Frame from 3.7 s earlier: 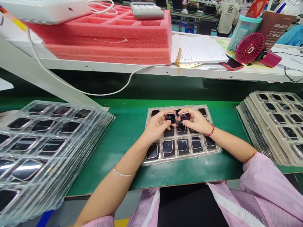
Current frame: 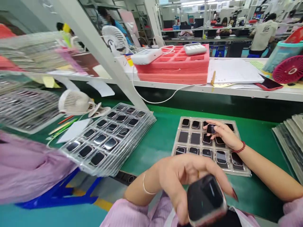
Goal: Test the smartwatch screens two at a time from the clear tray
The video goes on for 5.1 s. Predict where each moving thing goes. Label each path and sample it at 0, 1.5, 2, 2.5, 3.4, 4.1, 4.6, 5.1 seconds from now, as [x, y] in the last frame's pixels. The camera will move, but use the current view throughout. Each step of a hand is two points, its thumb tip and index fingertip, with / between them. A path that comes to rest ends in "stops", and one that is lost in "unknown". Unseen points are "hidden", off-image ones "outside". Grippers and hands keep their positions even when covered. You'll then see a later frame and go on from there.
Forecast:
square smartwatch body: [205, 199] [200, 130] [197, 129] [192, 127] [198, 128] [202, 129] stops
square smartwatch body: [211, 129] [219, 132] [226, 128] [234, 124] [212, 128] [208, 129] stops
left hand: outside/[224, 193] [203, 133]/[203, 126] unknown
right hand: [212, 127]/[206, 122] [215, 134]/[209, 126] unknown

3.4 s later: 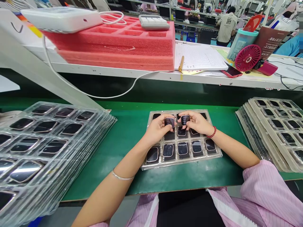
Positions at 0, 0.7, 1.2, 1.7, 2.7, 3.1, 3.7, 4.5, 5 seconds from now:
square smartwatch body: [169, 122] [174, 123] [175, 124] [176, 124] [153, 129] [153, 131] hidden hidden hidden
square smartwatch body: [186, 120] [181, 122] [181, 123] [181, 124] [169, 133] stops
square smartwatch body: [182, 131] [182, 131] [182, 131] [182, 131] [182, 131] [182, 131] [176, 116] [177, 118] [176, 123]
square smartwatch body: [194, 131] [194, 131] [194, 131] [194, 131] [195, 131] [195, 131] [192, 117] [188, 115] [189, 119]
left hand: [175, 126]/[174, 118] [177, 125]/[175, 112] [177, 126]/[175, 116] [177, 127]/[175, 118] [157, 126]/[157, 124] [182, 131]/[180, 130] [177, 117]/[179, 111] [179, 122]/[179, 114] [179, 122]/[179, 118]
right hand: [186, 126]/[179, 117] [182, 127]/[178, 117] [182, 128]/[178, 119] [182, 128]/[177, 119] [169, 130]/[170, 129] [195, 129]/[197, 127] [189, 117]/[190, 113] [186, 117]/[182, 111] [186, 121]/[182, 117]

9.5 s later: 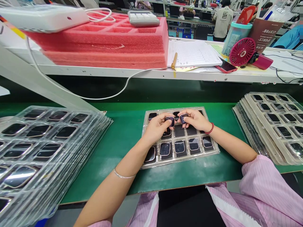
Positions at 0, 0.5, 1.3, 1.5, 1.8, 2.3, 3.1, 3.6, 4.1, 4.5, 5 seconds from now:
left hand: [174, 121]/[174, 117] [174, 122]/[174, 116] [173, 124]/[172, 113] [173, 123]/[172, 114] [173, 123]/[173, 115] [171, 125]/[173, 114] [174, 122]/[173, 115] [172, 116]/[173, 117] [174, 121]/[175, 113] [174, 123]/[174, 113] [174, 120]/[173, 118]

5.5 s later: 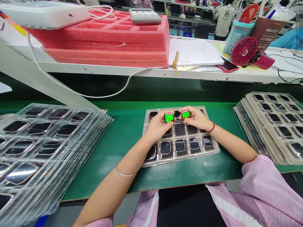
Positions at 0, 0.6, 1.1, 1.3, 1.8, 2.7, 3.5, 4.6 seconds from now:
square smartwatch body: [169, 118] [169, 118] [169, 117] [169, 117] [161, 108] [172, 117] stops
square smartwatch body: [186, 115] [185, 116] [184, 115] [184, 116] [190, 105] [186, 115] stops
left hand: [175, 123]/[174, 114] [175, 123]/[174, 113] [173, 123]/[173, 113] [173, 123]/[172, 110] [155, 103]/[170, 109] [175, 122]/[176, 112] stops
right hand: [183, 121]/[179, 114] [184, 120]/[177, 113] [184, 121]/[177, 113] [184, 122]/[177, 111] [193, 100]/[182, 109] [183, 121]/[181, 114] stops

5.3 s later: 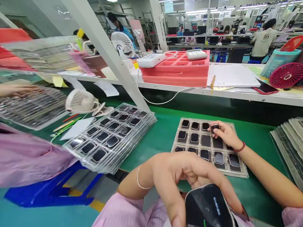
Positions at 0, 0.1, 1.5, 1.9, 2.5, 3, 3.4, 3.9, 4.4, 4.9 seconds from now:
square smartwatch body: [208, 207] [208, 208] [202, 126] [185, 132] [195, 128] [200, 125] [200, 126] [202, 125] [204, 127] [204, 128]
square smartwatch body: [215, 129] [214, 128] [220, 128] [245, 138] [223, 130] [214, 127] [214, 128] [213, 126] [211, 129] [211, 130]
right hand: [213, 129]/[210, 124] [215, 127]/[210, 122] [217, 132]/[213, 122] [246, 149]/[226, 123] unknown

